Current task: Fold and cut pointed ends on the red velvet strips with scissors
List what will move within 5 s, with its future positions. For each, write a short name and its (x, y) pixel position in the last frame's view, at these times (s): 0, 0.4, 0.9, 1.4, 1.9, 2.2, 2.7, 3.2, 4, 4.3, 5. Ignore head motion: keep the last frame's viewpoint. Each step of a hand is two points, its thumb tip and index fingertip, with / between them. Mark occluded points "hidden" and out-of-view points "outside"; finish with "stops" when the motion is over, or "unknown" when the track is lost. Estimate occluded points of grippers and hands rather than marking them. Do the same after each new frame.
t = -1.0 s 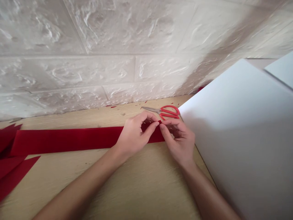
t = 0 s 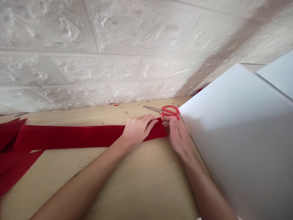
red-handled scissors: (165, 112) (165, 112) (165, 112) (165, 112) (165, 112) (165, 112) (165, 112) (165, 112) (164, 114) (166, 115) (131, 132)
long red velvet strip: (89, 136) (87, 136) (77, 127) (40, 160) (62, 151) (53, 154) (50, 155) (54, 154) (56, 152) (49, 153) (3, 157)
right hand: (170, 115)/(160, 123) (160, 119)/(158, 127) (167, 116)/(160, 122) (141, 122)/(142, 124) (143, 121)/(143, 125) (141, 119)/(143, 124) (142, 118)/(143, 125) (143, 118)/(142, 124) (165, 115)/(164, 111) (167, 117)/(167, 112) (113, 152)/(125, 120)

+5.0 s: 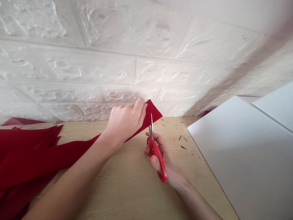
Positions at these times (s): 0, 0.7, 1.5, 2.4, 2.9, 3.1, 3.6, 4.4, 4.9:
long red velvet strip: (66, 155) (66, 156) (68, 156) (69, 156) (69, 156) (68, 155) (71, 155) stops
left hand: (142, 105)/(137, 111) (142, 106)/(138, 113) (142, 108)/(139, 116) (143, 108)/(140, 117) (144, 108)/(140, 116) (143, 108)/(140, 116) (144, 110)/(141, 117) (145, 111)/(142, 118) (147, 115)/(144, 121)
right hand: (148, 159)/(146, 135) (141, 148)/(143, 135) (142, 144)/(144, 137) (145, 143)/(143, 139) (145, 143)/(144, 140) (144, 143)/(143, 140) (144, 143)/(144, 139) (146, 141)/(145, 140) (147, 141)/(147, 138)

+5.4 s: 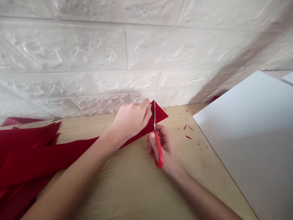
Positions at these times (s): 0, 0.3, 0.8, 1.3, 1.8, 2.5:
red-handled scissors: (156, 134) (155, 134) (156, 134) (158, 133) (159, 133) (166, 129)
left hand: (146, 107)/(145, 113) (146, 107)/(144, 113) (147, 108)/(145, 114) (149, 110)/(147, 117) (150, 113)/(148, 118) (151, 112)/(148, 118)
right hand: (146, 132)/(149, 130) (147, 133)/(149, 130) (147, 133)/(150, 132) (146, 133)/(153, 135) (148, 131)/(153, 136) (159, 125)/(158, 125)

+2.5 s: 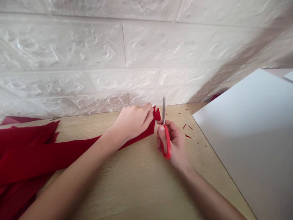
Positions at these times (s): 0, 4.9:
red-handled scissors: (165, 128) (200, 137)
long red velvet strip: (66, 154) (109, 179)
small red velvet offcut: (157, 114) (155, 131)
left hand: (150, 111)/(147, 117) (104, 141)/(114, 129)
right hand: (158, 124)/(157, 124) (173, 137)/(168, 148)

